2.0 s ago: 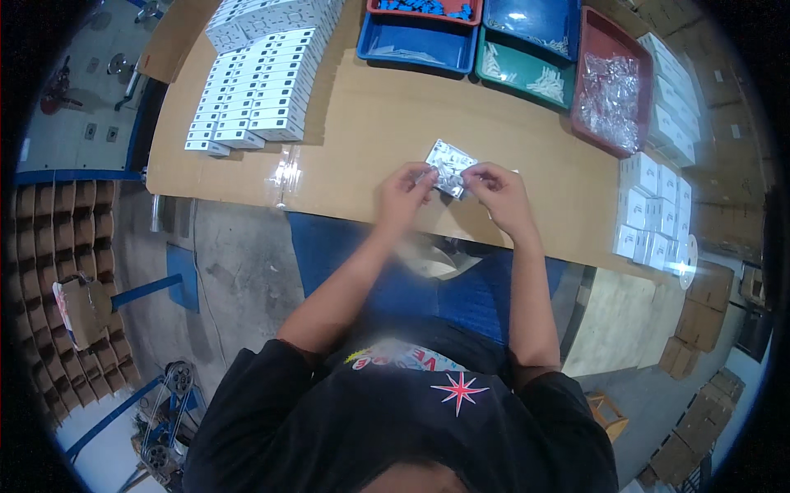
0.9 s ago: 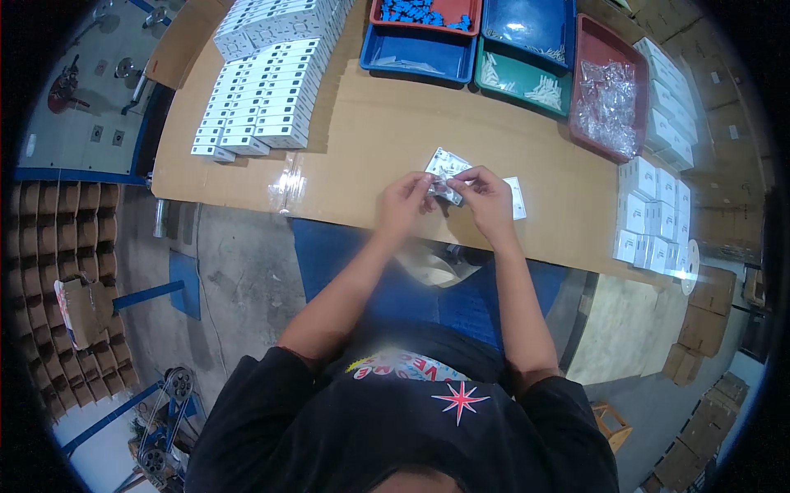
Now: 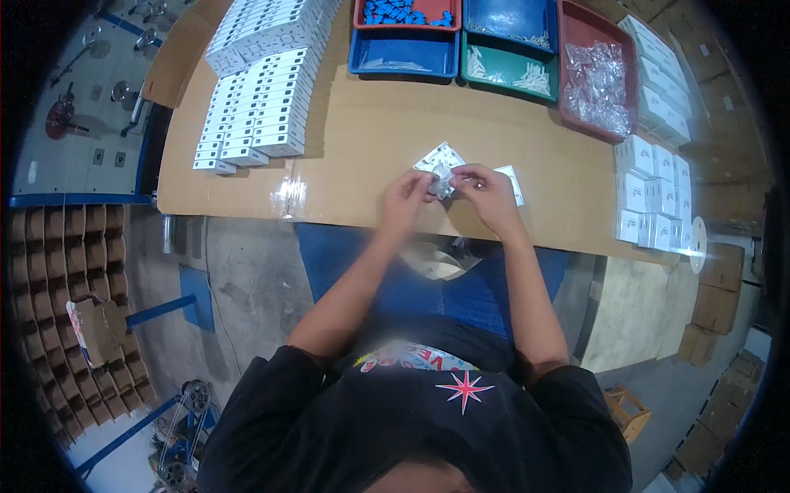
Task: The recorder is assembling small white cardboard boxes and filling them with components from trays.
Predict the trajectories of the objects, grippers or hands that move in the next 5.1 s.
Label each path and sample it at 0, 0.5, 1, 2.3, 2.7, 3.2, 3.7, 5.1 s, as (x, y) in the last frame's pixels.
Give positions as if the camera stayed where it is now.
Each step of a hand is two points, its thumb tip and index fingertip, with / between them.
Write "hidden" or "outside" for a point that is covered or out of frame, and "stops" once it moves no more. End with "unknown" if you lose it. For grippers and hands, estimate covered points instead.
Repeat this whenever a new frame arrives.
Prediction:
left hand: (428, 178)/(435, 177) (436, 185)/(438, 181) (425, 175)/(419, 166) (435, 184)/(433, 176) (432, 184)/(430, 178) (432, 184)/(430, 178) (441, 195)/(436, 182) (444, 195)/(423, 175)
right hand: (454, 181)/(453, 174) (452, 188)/(450, 181) (459, 176)/(456, 175) (458, 185)/(454, 179) (459, 181)/(453, 176) (461, 182)/(453, 178) (463, 187)/(454, 177) (463, 110)/(458, 105)

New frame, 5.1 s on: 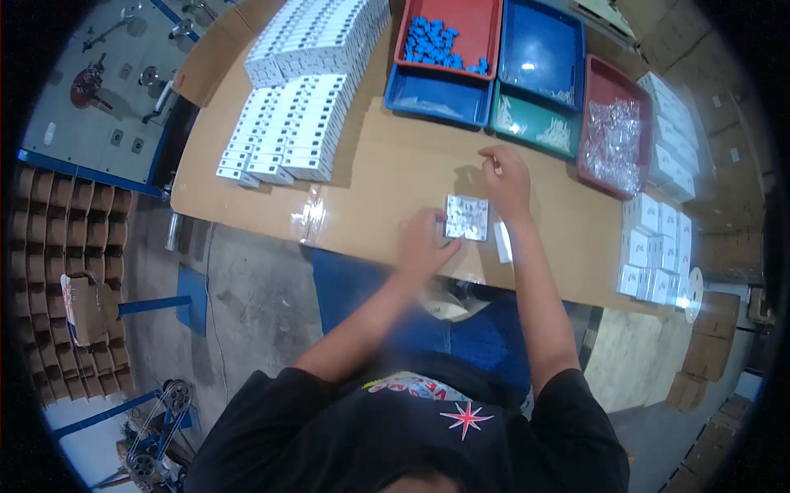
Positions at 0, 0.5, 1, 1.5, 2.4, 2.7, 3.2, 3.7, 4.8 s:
small blue plastic part: hidden hidden (462, 57) (486, 163) (493, 202) (487, 204) (474, 209) (454, 229) (454, 221)
left hand: (461, 239)/(443, 218) (461, 239)/(445, 220) (463, 242)/(446, 217) (462, 245)/(447, 200) (464, 258)/(450, 206) (464, 256)/(453, 212) (473, 255)/(452, 209) (456, 248)/(453, 212) (464, 244)/(455, 208)
right hand: (489, 160)/(485, 155) (470, 59)/(468, 56) (461, 61)/(465, 55) (482, 169)/(487, 156) (486, 209)/(489, 196) (490, 207)/(489, 192) (471, 220)/(474, 200) (463, 237)/(461, 223) (460, 233)/(461, 226)

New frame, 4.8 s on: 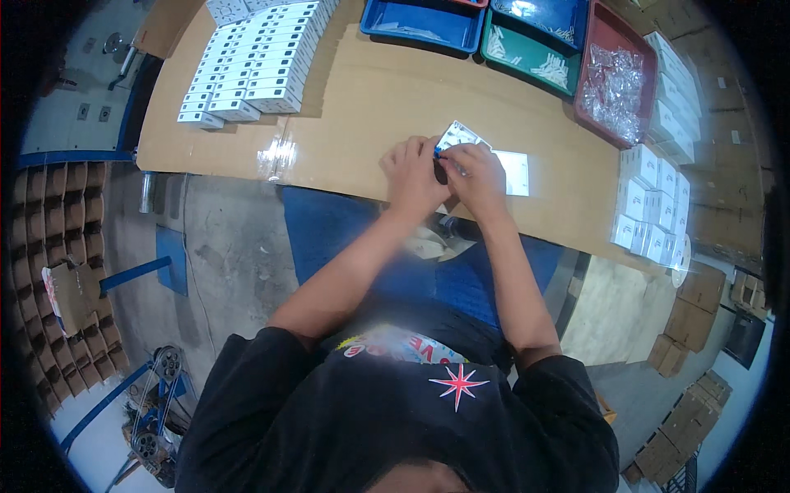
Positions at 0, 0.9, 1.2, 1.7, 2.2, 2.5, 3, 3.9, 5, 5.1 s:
white square case base with inner mechanism: (460, 145) (461, 155) (459, 161) (459, 162) (461, 162) (462, 158) (448, 156) (443, 165) (453, 180) (451, 179)
white square lid with printed logo: (512, 173) (512, 173) (512, 173) (512, 173) (512, 173) (508, 173) (517, 172) (509, 165) (475, 167) (476, 166)
left hand: (449, 177)/(440, 137) (448, 190)/(432, 129) (447, 189)/(433, 131) (446, 189)/(437, 140) (452, 187)/(440, 139) (446, 185)/(437, 138) (438, 179)/(423, 128) (437, 157)/(444, 145) (438, 152)/(456, 149) (436, 152)/(454, 148)
right hand: (445, 165)/(447, 157) (447, 156)/(447, 138) (450, 155)/(446, 138) (452, 147)/(448, 137) (458, 141)/(463, 126) (514, 174)/(532, 170) (524, 179)/(530, 172) (522, 165)/(505, 159) (486, 182)/(484, 166) (485, 179)/(487, 161)

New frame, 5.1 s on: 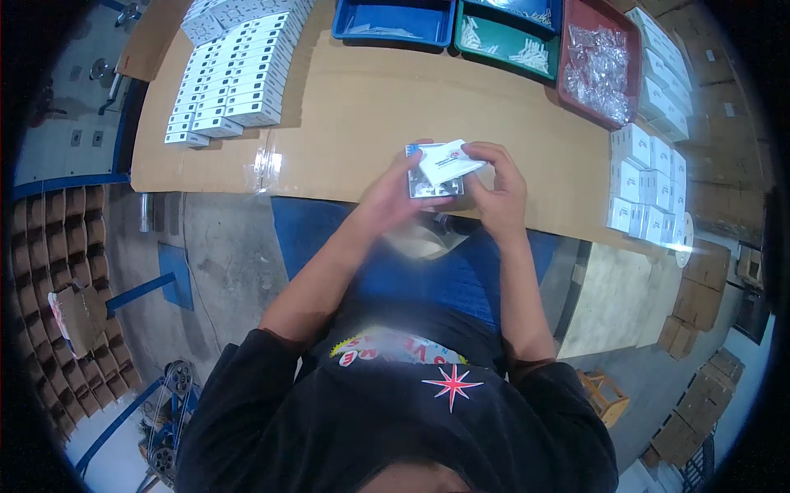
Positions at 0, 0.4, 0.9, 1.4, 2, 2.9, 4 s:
white square lid with printed logo: (449, 161) (482, 181) (512, 179) (471, 172) (439, 168) (428, 163) (420, 173)
left hand: (416, 151)/(435, 144) (404, 142)/(432, 139) (417, 152)/(434, 138) (431, 172)/(434, 142) (404, 143)/(438, 141) (425, 156)/(424, 137) (432, 177)/(436, 161)
right hand: (466, 173)/(466, 155) (488, 174)/(494, 167) (550, 153)/(499, 130) (457, 165)/(480, 136) (415, 169)/(466, 136) (434, 166)/(453, 135) (440, 190)/(436, 171)

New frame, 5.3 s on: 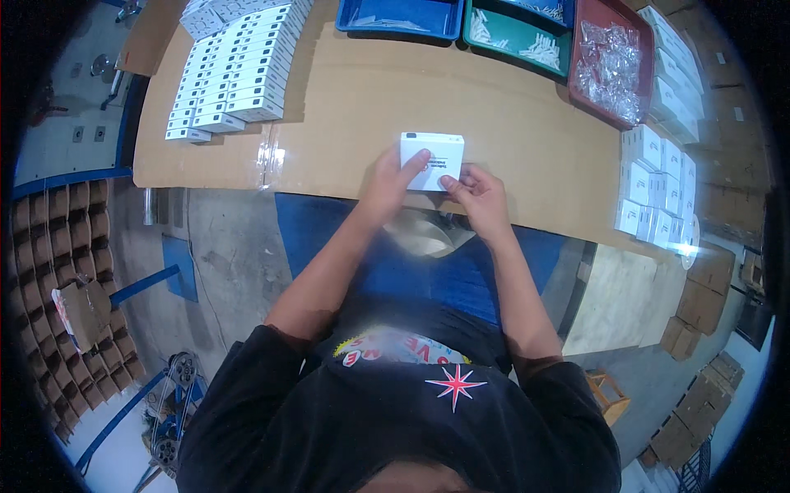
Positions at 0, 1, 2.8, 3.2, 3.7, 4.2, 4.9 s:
white square case base with inner mechanism: (432, 159) (448, 169) (437, 195) (436, 199) (446, 203) (442, 192) (446, 174)
white square lid with printed logo: (432, 166) (446, 180) (438, 210) (438, 216) (448, 218) (445, 207) (445, 184)
left hand: (424, 152)/(431, 147) (441, 172)/(444, 160) (428, 230)/(434, 188) (427, 232)/(439, 187) (439, 242)/(441, 195) (435, 226)/(439, 185) (434, 181)/(438, 162)
right hand: (443, 179)/(442, 170) (470, 163)/(457, 148) (447, 217)/(474, 180) (446, 224)/(460, 181) (448, 230)/(458, 189) (453, 212)/(487, 187) (461, 175)/(474, 157)

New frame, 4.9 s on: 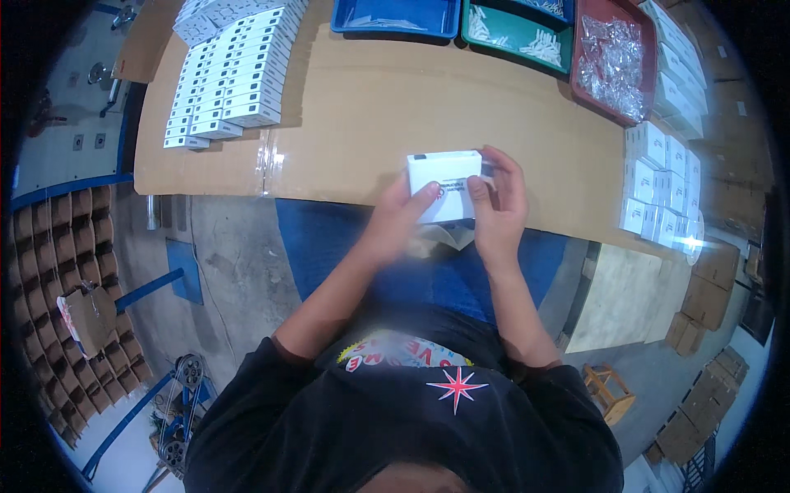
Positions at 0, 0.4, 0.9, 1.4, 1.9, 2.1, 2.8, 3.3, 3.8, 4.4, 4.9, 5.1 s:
white square case base with inner mechanism: (444, 180) (428, 157) (437, 160) (383, 78) (246, 9) (237, 10) (235, 13) (231, 12) outside hidden hidden hidden
white square lid with printed logo: (444, 190) (434, 168) (430, 165) (382, 86) (246, 14) (237, 14) (234, 17) (230, 15) outside hidden hidden hidden
left hand: (433, 185)/(437, 166) (422, 171)/(426, 144) (433, 200)/(430, 144) (328, 212)/(336, 202) (319, 206)/(321, 204) (323, 204)/(325, 203) (323, 204)/(323, 203) (321, 203)/(322, 204) (323, 207)/(324, 209) (398, 243)/(392, 237) (409, 229)/(399, 232) (414, 237)/(411, 242)
right hand: (460, 179)/(474, 160) (424, 208)/(442, 178) (422, 205)/(449, 170) (402, 100)/(410, 87) (262, 17)/(277, 3) (256, 12)/(266, 0) (253, 13)/(261, 2) (249, 12)/(260, 2) (313, 36)/(322, 33) (605, 195)/(610, 194) (621, 193)/(636, 188) (624, 195)/(637, 190)

